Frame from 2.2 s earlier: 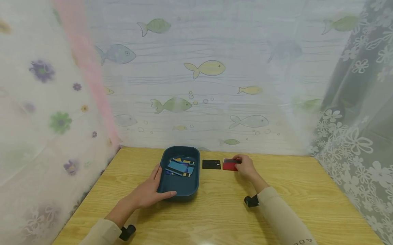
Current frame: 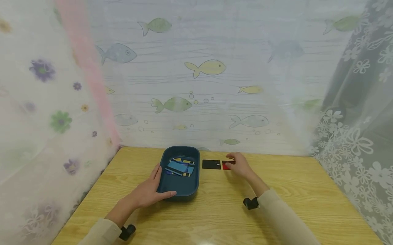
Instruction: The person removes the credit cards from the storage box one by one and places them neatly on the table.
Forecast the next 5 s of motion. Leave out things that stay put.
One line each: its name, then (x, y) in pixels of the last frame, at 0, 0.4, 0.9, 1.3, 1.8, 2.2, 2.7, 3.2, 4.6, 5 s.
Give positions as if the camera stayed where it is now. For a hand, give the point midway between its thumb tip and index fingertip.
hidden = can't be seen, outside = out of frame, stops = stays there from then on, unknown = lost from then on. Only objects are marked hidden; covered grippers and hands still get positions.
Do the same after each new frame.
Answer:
right hand: (224, 160) (215, 162) (203, 165) (192, 166) (180, 167) (176, 164) (174, 165) (176, 168) (178, 158) (179, 158)

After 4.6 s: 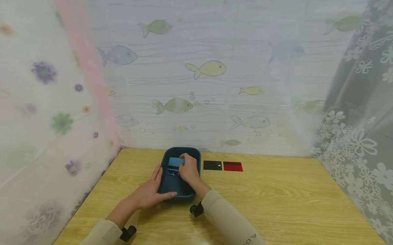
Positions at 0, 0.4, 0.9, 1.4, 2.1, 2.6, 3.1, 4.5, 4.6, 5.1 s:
light blue credit card with black stripe: (177, 164) (178, 163) (180, 163) (182, 164) (185, 165) (190, 166) (197, 167) (225, 173) (227, 173) (235, 173)
right hand: (179, 159) (179, 159) (182, 159) (184, 160) (188, 161) (193, 162) (200, 163) (227, 169) (229, 169) (237, 168)

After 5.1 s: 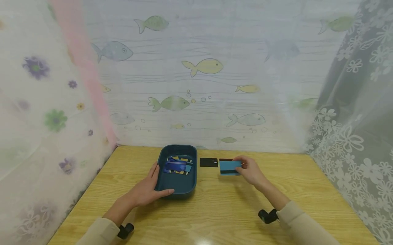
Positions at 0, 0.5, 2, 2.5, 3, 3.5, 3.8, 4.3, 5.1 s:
light blue credit card with black stripe: (230, 168) (239, 169) (250, 164) stops
right hand: (233, 164) (240, 165) (252, 161) stops

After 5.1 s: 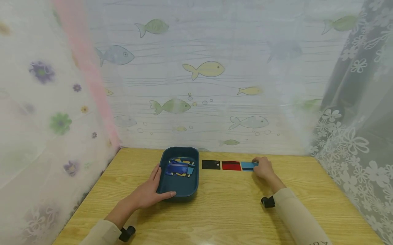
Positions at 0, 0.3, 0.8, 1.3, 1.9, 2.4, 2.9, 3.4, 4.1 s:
right hand: (253, 165) (253, 165) (253, 164) (249, 162) (235, 163) (222, 167) (208, 169) (193, 169) (187, 167)

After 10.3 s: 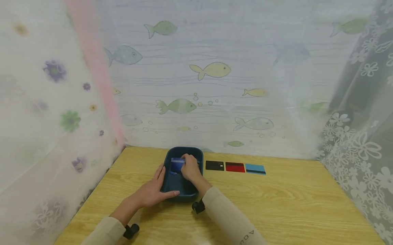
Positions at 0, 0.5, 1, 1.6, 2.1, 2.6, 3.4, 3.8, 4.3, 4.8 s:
glossy dark blue credit card: (179, 165) (181, 163) (185, 163) (192, 164) (199, 165) (204, 167) (212, 168) (214, 170) (215, 173) (216, 177)
right hand: (182, 161) (183, 159) (187, 158) (194, 160) (201, 161) (206, 164) (213, 165) (216, 167) (217, 171) (217, 174)

